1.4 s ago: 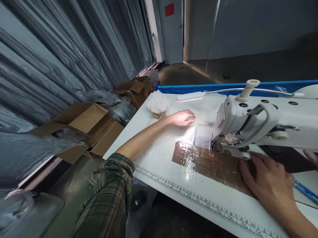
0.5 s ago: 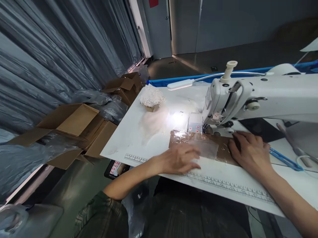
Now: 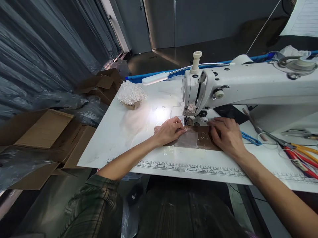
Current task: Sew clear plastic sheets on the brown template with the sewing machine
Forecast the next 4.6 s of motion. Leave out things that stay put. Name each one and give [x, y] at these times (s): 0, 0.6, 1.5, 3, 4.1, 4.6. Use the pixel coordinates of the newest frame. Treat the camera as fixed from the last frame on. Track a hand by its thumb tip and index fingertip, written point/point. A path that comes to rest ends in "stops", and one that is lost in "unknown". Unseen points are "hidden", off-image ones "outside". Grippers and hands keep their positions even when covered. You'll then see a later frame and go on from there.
translucent sheet: [185, 138] [178, 156] [180, 130] [178, 137] [175, 130] [179, 129]
left hand: [186, 131]/[183, 131] [171, 141]/[167, 142] [180, 106]/[181, 106] [178, 128]/[178, 129] [181, 116]/[180, 116] [177, 135]/[176, 137]
right hand: [212, 129]/[208, 123] [185, 161]/[175, 150] [192, 128]/[193, 126] [191, 133]/[187, 132] [185, 133]/[183, 130] [188, 132]/[183, 129]

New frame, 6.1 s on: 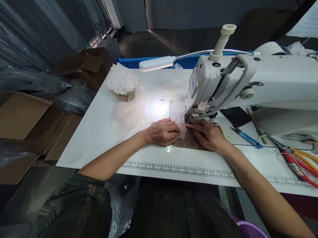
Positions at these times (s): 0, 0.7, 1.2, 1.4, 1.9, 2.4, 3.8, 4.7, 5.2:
left hand: [178, 138]/[178, 139] [179, 137]/[178, 138] [179, 137]/[179, 137] [180, 140]/[179, 137] [179, 140]/[181, 127] [180, 139]/[183, 125] [182, 129]/[184, 122] [181, 137]/[182, 136] [180, 140]/[181, 137]
right hand: [194, 132]/[186, 124] [193, 135]/[185, 128] [193, 139]/[183, 135] [193, 139]/[183, 135] [192, 139]/[182, 136] [192, 139]/[183, 135] [194, 135]/[184, 130] stops

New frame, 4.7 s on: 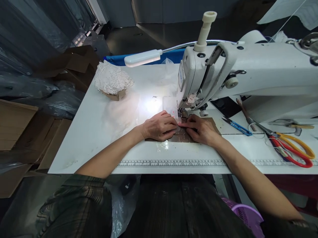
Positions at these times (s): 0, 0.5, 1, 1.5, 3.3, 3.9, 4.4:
translucent sheet: [178, 125] [177, 125] [176, 123] [176, 121] [171, 106] [169, 90] hidden
left hand: [175, 132]/[176, 131] [174, 135]/[176, 132] [174, 133]/[175, 131] [174, 131]/[176, 126] [176, 129]/[179, 113] [169, 97]/[171, 97] [126, 113]/[127, 107]
right hand: [186, 129]/[179, 126] [187, 129]/[179, 125] [186, 129]/[178, 126] [185, 127]/[179, 120] [194, 119]/[198, 121] [194, 122]/[193, 124] unknown

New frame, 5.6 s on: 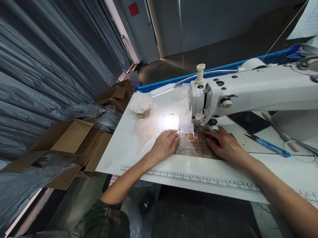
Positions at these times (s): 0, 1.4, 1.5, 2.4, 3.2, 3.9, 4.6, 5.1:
translucent sheet: [185, 142] [183, 137] [184, 136] [190, 139] [191, 140] stops
left hand: [180, 143]/[182, 140] [179, 119]/[182, 120] [183, 117]/[185, 119] [193, 142]/[194, 134] [194, 144]/[191, 141] [191, 144]/[191, 145] [190, 146]/[191, 146] [190, 148]/[192, 146]
right hand: [208, 140]/[203, 135] [197, 138]/[197, 138] [198, 137]/[197, 137] [198, 141]/[197, 140] [202, 141]/[194, 135] [201, 143]/[193, 135] [202, 144]/[193, 137] [203, 150]/[194, 147]

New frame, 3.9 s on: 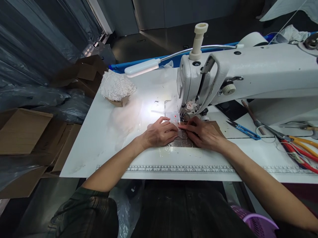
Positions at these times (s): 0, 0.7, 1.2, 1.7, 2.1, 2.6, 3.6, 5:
left hand: [177, 136]/[177, 136] [176, 137]/[177, 137] [176, 139]/[178, 138] [177, 131]/[177, 128] [177, 133]/[178, 126] [179, 127]/[181, 122] [180, 127]/[180, 121] [176, 135]/[179, 133]
right hand: [187, 133]/[179, 125] [188, 134]/[179, 128] [189, 140]/[179, 138] [188, 140]/[179, 137] [188, 140]/[179, 138] [188, 135]/[180, 131] stops

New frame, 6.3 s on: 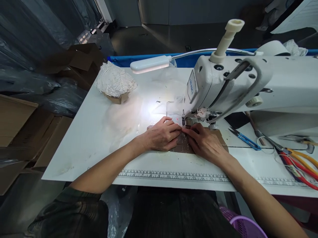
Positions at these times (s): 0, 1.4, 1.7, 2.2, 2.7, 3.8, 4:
translucent sheet: [180, 130] [176, 114] [175, 112] [175, 110] [178, 106] [173, 132] [172, 133]
left hand: [178, 139]/[181, 136] [181, 138]/[181, 123] [179, 136]/[183, 120] [177, 133]/[178, 117] [173, 110]/[176, 112] [179, 128]/[179, 122] [183, 131]/[179, 122]
right hand: [189, 137]/[183, 130] [200, 127]/[197, 127] [200, 131]/[199, 125] [211, 116]/[205, 117] [209, 128]/[205, 125] [241, 143]/[239, 139] [241, 144]/[239, 146]

